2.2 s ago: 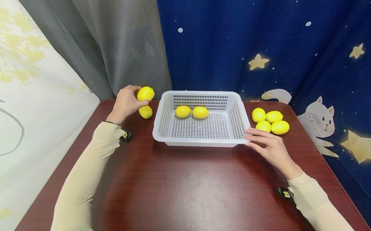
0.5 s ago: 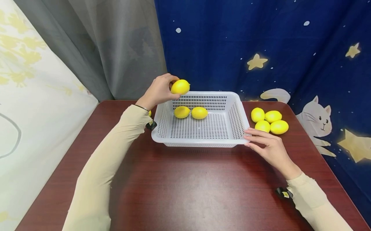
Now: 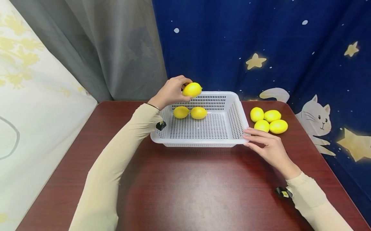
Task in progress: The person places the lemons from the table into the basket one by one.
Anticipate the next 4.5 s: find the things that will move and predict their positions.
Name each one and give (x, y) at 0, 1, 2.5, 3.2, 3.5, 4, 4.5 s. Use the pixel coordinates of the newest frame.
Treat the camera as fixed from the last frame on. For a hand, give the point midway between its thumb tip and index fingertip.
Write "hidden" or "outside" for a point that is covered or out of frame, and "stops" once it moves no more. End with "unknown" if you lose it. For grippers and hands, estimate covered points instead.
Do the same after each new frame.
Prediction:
yellow lemon: (192, 90) (208, 91) (218, 106) (219, 108) stops
left hand: (189, 90) (205, 92) (215, 106) (216, 108) stops

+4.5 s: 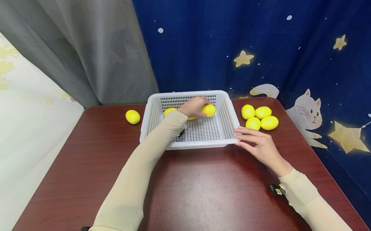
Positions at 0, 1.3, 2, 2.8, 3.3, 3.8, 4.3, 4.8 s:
left hand: (206, 110) (206, 111) (206, 111) (204, 112) (203, 114) (201, 113) (195, 107) (185, 100)

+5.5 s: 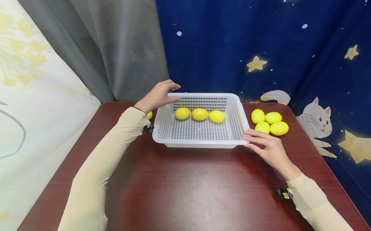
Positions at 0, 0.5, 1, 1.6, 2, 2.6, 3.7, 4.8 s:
left hand: (177, 94) (165, 94) (156, 97) (147, 102) (144, 105) (142, 108) (141, 111) (145, 110)

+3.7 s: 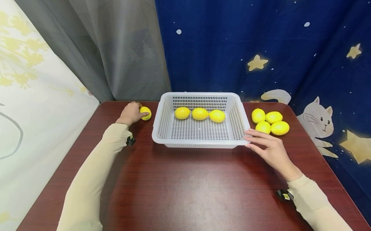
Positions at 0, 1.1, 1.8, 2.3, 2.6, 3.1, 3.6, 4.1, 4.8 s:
yellow lemon: (145, 114) (148, 113) (148, 113) (148, 113) (148, 112) (147, 104) (148, 98) (151, 94) (161, 91)
left hand: (140, 110) (144, 110) (145, 112) (145, 112) (145, 112) (144, 103) (145, 97) (148, 93) (159, 90)

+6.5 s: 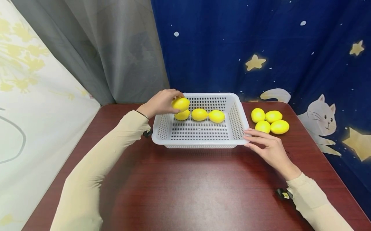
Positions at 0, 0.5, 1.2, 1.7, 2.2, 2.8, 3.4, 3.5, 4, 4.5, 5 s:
yellow lemon: (181, 105) (186, 105) (197, 109) (206, 113) (214, 115) (218, 119) (220, 124) (220, 124) (222, 123) stops
left hand: (178, 105) (184, 105) (196, 109) (205, 113) (211, 115) (216, 120) (217, 124) (218, 124) (220, 123) stops

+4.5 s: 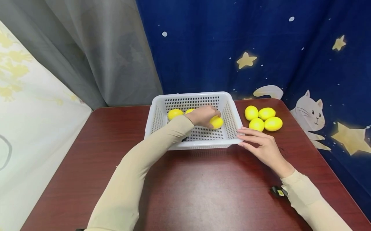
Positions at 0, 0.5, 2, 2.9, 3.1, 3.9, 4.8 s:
left hand: (215, 122) (216, 122) (198, 104) (167, 107) (162, 114) (152, 138) (148, 146)

